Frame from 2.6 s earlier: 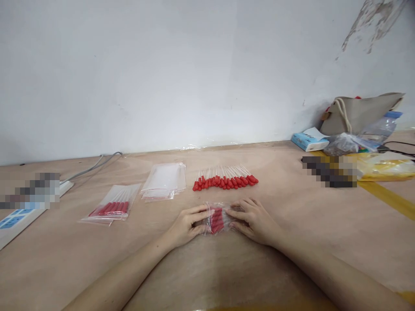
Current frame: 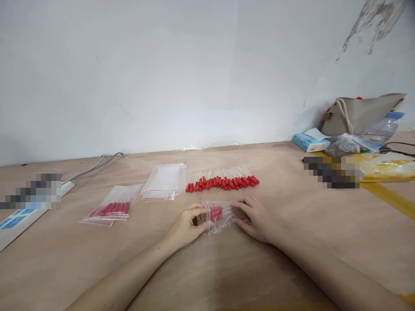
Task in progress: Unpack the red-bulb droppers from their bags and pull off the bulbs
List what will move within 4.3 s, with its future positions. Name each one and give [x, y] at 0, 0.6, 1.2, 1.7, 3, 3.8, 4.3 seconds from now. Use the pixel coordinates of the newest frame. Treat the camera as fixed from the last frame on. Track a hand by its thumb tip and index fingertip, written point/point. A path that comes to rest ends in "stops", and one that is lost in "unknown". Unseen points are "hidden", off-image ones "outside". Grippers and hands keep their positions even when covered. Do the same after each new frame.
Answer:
second pair of red-bulb droppers: [222, 215] [212, 216] [207, 215] [179, 198] [192, 181] [192, 181] hidden
red-bulb dropper: [223, 208] [223, 208] [223, 208] [223, 208] [223, 208] [175, 187] [193, 178]
left hand: [212, 223]/[214, 215] [207, 218]/[209, 214] [202, 218]/[200, 217] [170, 195]/[171, 190] [200, 215]/[202, 214] [166, 183]/[165, 179] [195, 185]/[198, 184]

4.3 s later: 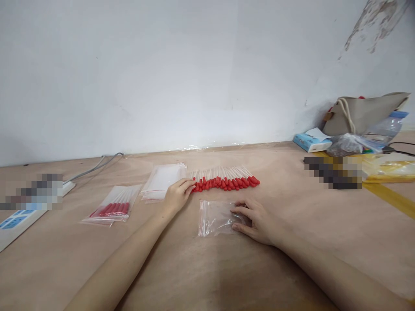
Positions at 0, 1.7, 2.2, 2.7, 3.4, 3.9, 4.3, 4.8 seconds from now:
clear zip bag: [219, 218] [164, 177] stops
clear zip bag: [116, 203] [116, 203] [117, 199] [119, 195] [225, 223] [223, 222] [232, 230] [229, 238]
left hand: [194, 186]/[198, 184] [154, 172]/[150, 175] unknown
right hand: [236, 227]/[231, 211] [238, 226]/[231, 213] [238, 226]/[231, 214] [238, 221]/[232, 211] [237, 225]/[230, 207] [235, 221]/[230, 208] [216, 217]/[202, 218] [210, 222]/[205, 227]

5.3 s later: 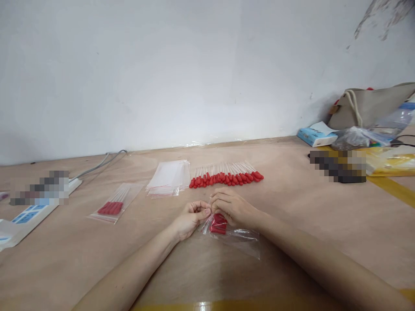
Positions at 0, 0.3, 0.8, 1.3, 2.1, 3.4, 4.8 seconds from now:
clear zip bag: [231, 233] [229, 225] [228, 215] stops
bunch of red-bulb droppers: hidden hidden [225, 220] [226, 217] [210, 210] [210, 174] [210, 176]
left hand: [215, 211]/[210, 209] [206, 210]/[212, 204] [209, 211]/[217, 209] [216, 225]/[224, 214] [203, 209]/[203, 206] [217, 174]/[217, 171] [214, 177]/[218, 175]
right hand: [217, 211]/[214, 215] [223, 211]/[218, 213] [242, 223]/[238, 211] [242, 217]/[237, 210] stops

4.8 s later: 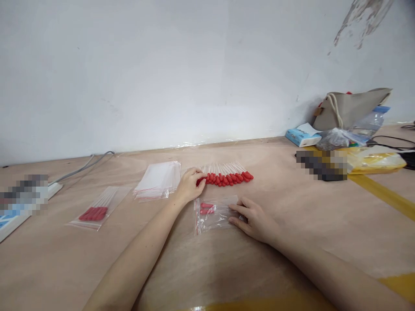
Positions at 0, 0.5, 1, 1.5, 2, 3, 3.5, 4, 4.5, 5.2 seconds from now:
clear zip bag: [217, 214] [218, 213] [218, 214] [215, 216] [211, 216] [211, 218] [210, 227] [154, 174] [156, 178] [156, 178]
clear zip bag: [99, 207] [99, 207] [99, 207] [99, 207] [99, 207] [99, 207] [99, 207] [99, 207] [101, 206] [222, 207]
bunch of red-bulb droppers: [200, 177] [187, 179] [187, 179] [187, 179] hidden hidden hidden hidden hidden hidden
third pair of red-bulb droppers: [215, 208] [215, 208] [212, 214] [196, 214] [170, 160] [184, 179] [184, 179] hidden hidden hidden
left hand: [204, 179]/[208, 176] [200, 217]/[205, 212] [205, 217]/[211, 211] [189, 216]/[194, 213] [166, 166]/[161, 160] [211, 202]/[215, 193] [205, 214]/[203, 202] [143, 175]/[140, 179] [112, 205]/[103, 202] [219, 206]/[220, 190]
right hand: [233, 219]/[228, 210] [233, 219]/[229, 210] [234, 220]/[231, 213] [232, 222]/[228, 210] [232, 228]/[223, 207] [231, 228]/[222, 207] [232, 234]/[220, 209] [232, 228]/[224, 209] [231, 229]/[224, 209] [232, 223]/[223, 207]

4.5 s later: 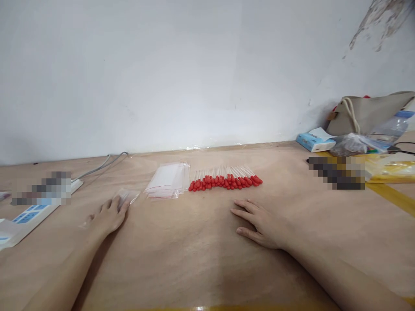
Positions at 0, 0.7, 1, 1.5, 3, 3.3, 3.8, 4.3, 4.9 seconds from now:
clear zip bag: [118, 202] [232, 209] [227, 213] [224, 213] [234, 219] [235, 218] [229, 214] [230, 213] [233, 212]
left hand: [127, 202]/[118, 199] [228, 209]/[229, 193] [211, 206]/[203, 195] [217, 209]/[208, 200] [216, 216]/[218, 218] [213, 215]/[214, 218] [209, 212]/[215, 213] [219, 217]/[219, 207] [218, 217]/[224, 212]
right hand: [240, 232]/[232, 212] [241, 226]/[232, 209] [238, 224]/[230, 209] [225, 218]/[220, 202] [223, 209]/[219, 213] [224, 209]/[219, 211] [236, 214]/[232, 214] [241, 215]/[239, 206] [241, 214]/[239, 204]

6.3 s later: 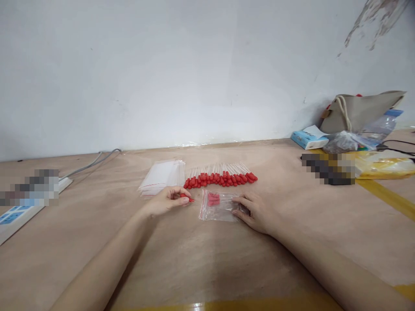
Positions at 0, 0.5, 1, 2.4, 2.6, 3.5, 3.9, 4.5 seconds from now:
fourth pair of red-bulb droppers: [195, 200] [178, 172] [183, 178] [184, 177] [184, 177] hidden hidden hidden
fifth pair of red-bulb droppers: [221, 201] [221, 201] [221, 201] [206, 208] [194, 203] [185, 176] stops
left hand: [189, 200]/[190, 199] [177, 175]/[177, 172] [182, 180]/[182, 176] [202, 211]/[200, 207] [187, 205]/[187, 201] [183, 182]/[186, 179] [189, 192]/[189, 191] [207, 203]/[202, 204]

